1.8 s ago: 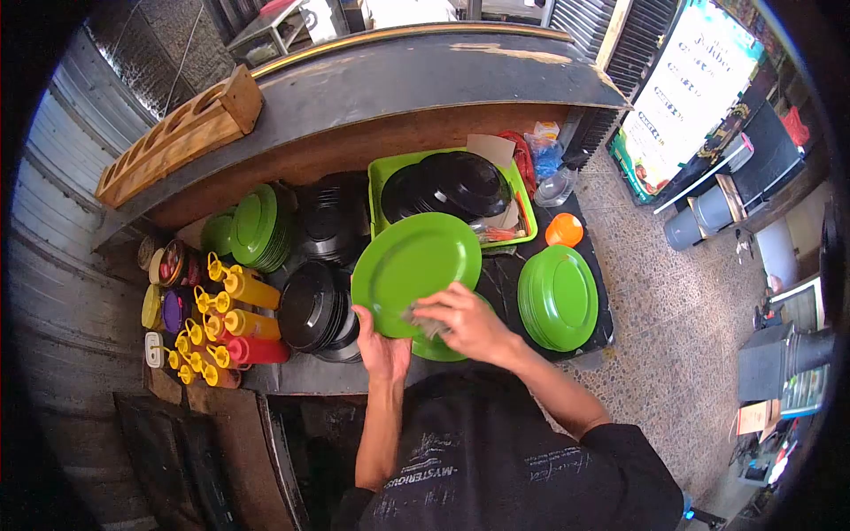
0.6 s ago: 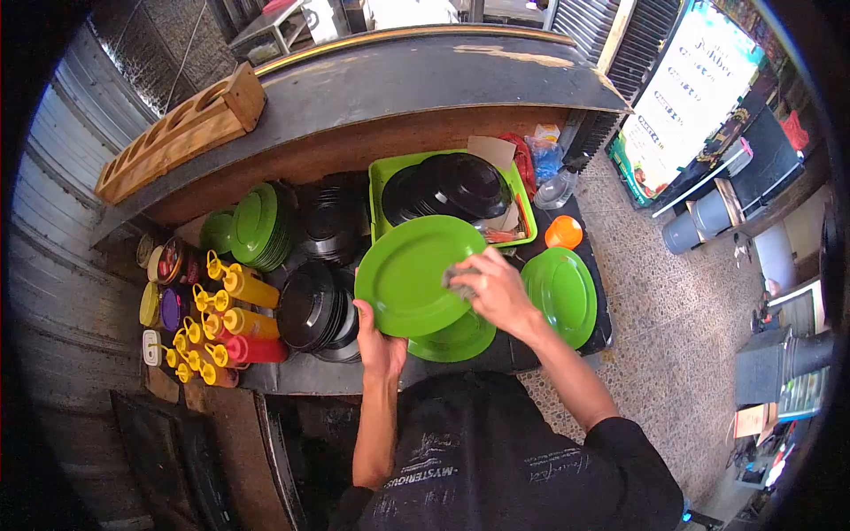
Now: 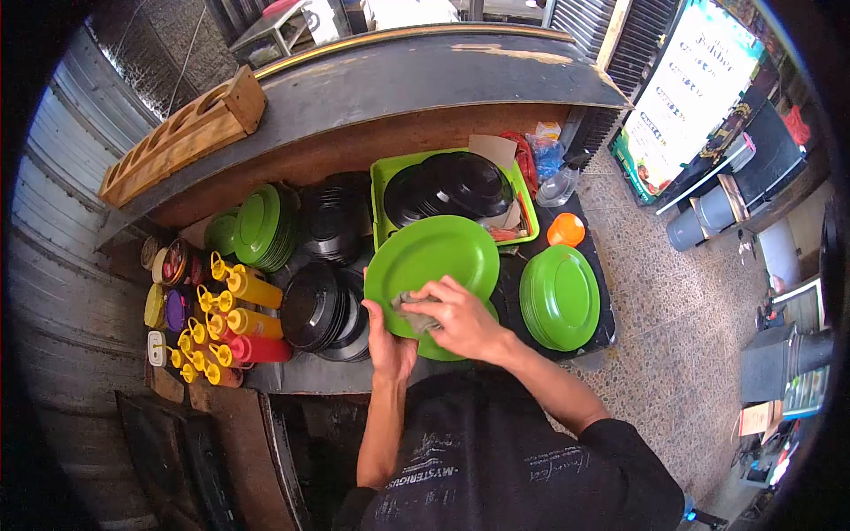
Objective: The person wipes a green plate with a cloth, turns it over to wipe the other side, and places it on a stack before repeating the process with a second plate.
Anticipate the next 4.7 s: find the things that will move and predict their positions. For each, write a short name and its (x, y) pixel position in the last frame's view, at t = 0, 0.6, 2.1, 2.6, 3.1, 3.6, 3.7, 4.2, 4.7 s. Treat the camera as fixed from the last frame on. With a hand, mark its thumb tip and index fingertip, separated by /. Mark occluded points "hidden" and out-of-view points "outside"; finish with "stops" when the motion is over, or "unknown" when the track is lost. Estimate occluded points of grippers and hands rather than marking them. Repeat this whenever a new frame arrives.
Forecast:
grey cloth: (414, 315) (420, 298) (468, 291) (455, 268) (406, 327) (453, 329) (473, 297) (412, 312) (482, 274)
green oval plate: (432, 275) (433, 272) (430, 301) (451, 303) (446, 298) (410, 285) (415, 288) (430, 293) (417, 290)
left hand: (362, 299)/(373, 269) (366, 297)/(375, 266) (363, 292)/(375, 282) (381, 295)/(412, 287) (367, 291)/(404, 290) (330, 300)/(355, 277) (334, 301)/(359, 279) (352, 302)/(382, 282) (334, 295)/(362, 275)
right hand: (435, 321)/(409, 303) (436, 306)/(419, 278) (458, 304)/(456, 284) (460, 279)/(449, 246) (417, 331)/(396, 314) (463, 332)/(445, 315) (479, 305)/(471, 282) (429, 324)/(407, 295) (487, 288)/(476, 269)

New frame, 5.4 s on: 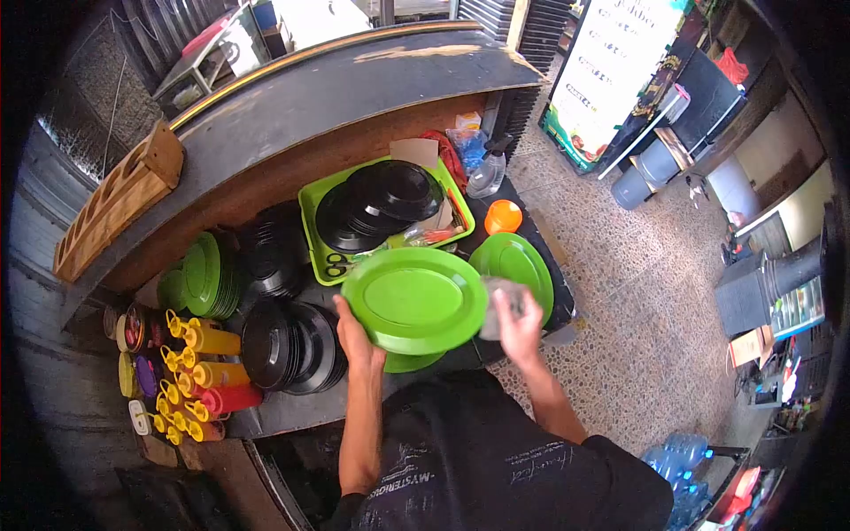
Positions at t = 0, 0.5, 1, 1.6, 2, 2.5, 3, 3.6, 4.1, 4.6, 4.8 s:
grey cloth: (497, 308) (569, 310) (571, 311) (566, 312) (583, 318) (563, 292) (452, 342) (453, 337) (453, 263) (385, 321) (402, 327)
green oval plate: (414, 299) (507, 310) (522, 293) (515, 282) stops
green oval plate: (404, 349) (404, 349) (404, 349) (404, 349) (404, 349) (404, 349) (407, 331) (395, 337) (402, 312) (425, 293) (406, 276)
left hand: (332, 297)/(358, 283) (462, 295)/(469, 292) (493, 286)/(477, 268) (486, 267)/(473, 257) (488, 265)/(473, 258) (409, 293)/(393, 281) (396, 324)/(358, 308) (372, 324)/(346, 309) (328, 335)/(352, 312) (355, 321)/(383, 297) (344, 322)/(375, 296)
right hand: (499, 293)/(495, 286) (546, 307)/(547, 306) (555, 301)/(562, 305) (557, 302)/(558, 304) (597, 297)/(585, 303) (562, 280)/(559, 268) (446, 335)/(447, 327) (448, 321)/(443, 318) (452, 268)/(455, 262) (406, 335)/(387, 311) (408, 348)/(385, 328)

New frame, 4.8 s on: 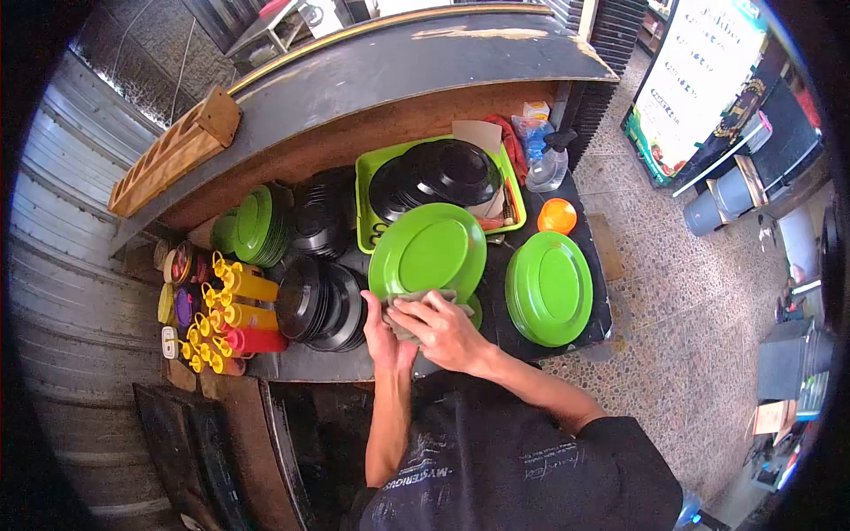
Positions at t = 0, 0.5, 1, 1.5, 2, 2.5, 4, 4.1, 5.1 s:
grey cloth: (414, 311) (412, 316) (468, 255) (424, 270) (406, 321) (443, 250) (475, 235) (470, 233) (465, 239)
green oval plate: (428, 262) (413, 242) (410, 272) (441, 291) (395, 262) (429, 275) (422, 278) (424, 278) (409, 271)
left hand: (360, 294)/(395, 275) (360, 284)/(381, 264) (344, 300)/(372, 278) (365, 304)/(397, 286) (331, 303)/(360, 277) (360, 301)/(390, 279) (351, 302)/(388, 282) (352, 301)/(388, 283) (338, 306)/(370, 281)
right hand: (416, 332)/(397, 308) (433, 333)/(410, 306) (485, 269)/(473, 243) (436, 284)/(420, 260) (427, 328)/(404, 318) (456, 269)/(441, 239) (475, 243)/(475, 219) (468, 246)/(469, 220) (474, 250)/(463, 227)

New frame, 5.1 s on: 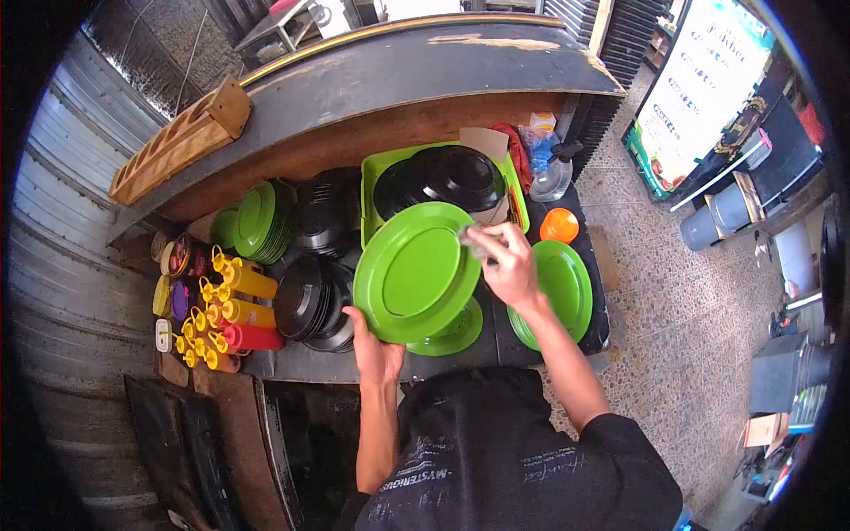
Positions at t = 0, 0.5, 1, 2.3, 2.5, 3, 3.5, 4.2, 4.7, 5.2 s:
grey cloth: (473, 243) (425, 280) (454, 288) (496, 262) (523, 244) (408, 311) (466, 282) (418, 325) (466, 262) (422, 327)
green oval plate: (417, 272) (448, 285) (414, 268) (429, 297) (421, 296) (453, 292) (423, 291) (440, 292) (430, 286) (422, 288)
left hand: (344, 305)/(376, 281) (383, 297)/(417, 287) (340, 300)/(373, 275) (367, 315)/(383, 291) (355, 307)/(378, 287) (372, 300)/(410, 279) (348, 302)/(386, 279) (365, 299)/(403, 279) (356, 303)/(393, 278) (349, 306)/(388, 279)
right hand: (481, 254)/(472, 231) (429, 291)/(417, 268) (471, 299)/(451, 284) (509, 271)/(491, 252) (516, 253)/(513, 236) (424, 319)/(410, 290) (482, 294)/(458, 276) (431, 329)/(405, 310) (468, 280)/(473, 264) (445, 330)/(417, 322)

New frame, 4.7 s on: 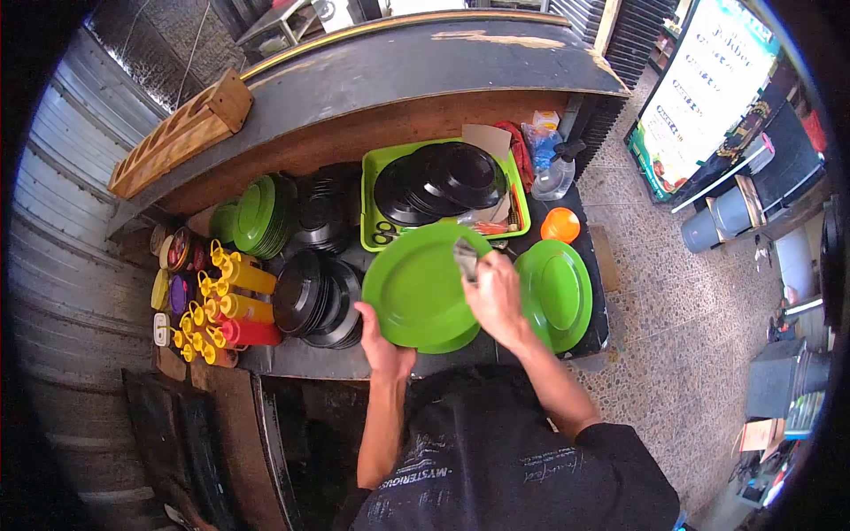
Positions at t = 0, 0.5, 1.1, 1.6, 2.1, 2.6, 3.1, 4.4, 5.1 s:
grey cloth: (466, 260) (420, 326) (417, 300) (469, 259) (402, 315) (481, 257) (448, 333) (611, 291) (610, 292)
green oval plate: (429, 284) (421, 286) (430, 287) (407, 287) (440, 289) (417, 289) (425, 292) (562, 302) (551, 295)
left hand: (354, 301)/(392, 275) (347, 303)/(387, 277) (358, 308)/(396, 281) (337, 311)/(370, 281) (366, 307)/(407, 283) (334, 303)/(368, 277) (339, 296)/(377, 272) (529, 302)/(523, 315) (524, 289)/(512, 297)
right hand: (467, 279)/(473, 263) (443, 329)/(416, 320) (434, 318)/(421, 287) (474, 274)/(471, 253) (418, 330)/(397, 312) (498, 270)/(482, 249) (461, 339)/(448, 321) (597, 289)/(605, 288) (605, 278)/(611, 275)

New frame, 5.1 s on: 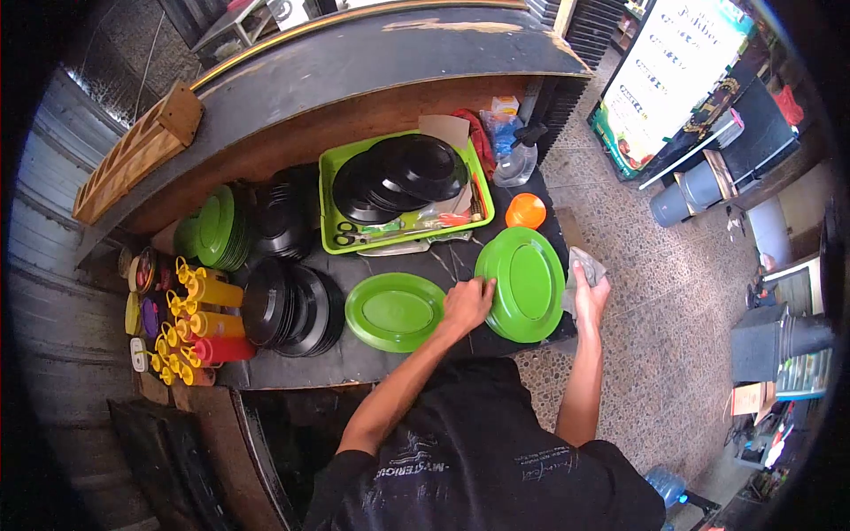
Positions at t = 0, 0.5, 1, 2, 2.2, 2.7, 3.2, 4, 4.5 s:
grey cloth: (582, 276) (497, 301) (444, 327) (362, 309) (363, 322) (395, 322) (400, 283) (394, 318) (422, 290)
green oval plate: (396, 312) (396, 312) (407, 317) (400, 309) (392, 309) (371, 311) (394, 318) (372, 271) (366, 281)
left hand: (493, 280)/(481, 288) (396, 278)/(381, 275) (381, 298)/(358, 276) (336, 310)/(365, 297) (330, 311)/(353, 301) (345, 297)/(344, 297) (328, 310)/(346, 303) (310, 311)/(336, 283) (306, 319)/(331, 291)
right hand: (576, 262)/(582, 258) (491, 287)/(489, 277) (434, 316)/(435, 309) (391, 320)/(365, 300) (385, 336)/(361, 320) (408, 330)/(400, 318) (424, 290)/(393, 270) (411, 327)/(392, 301) (441, 298)/(417, 283)

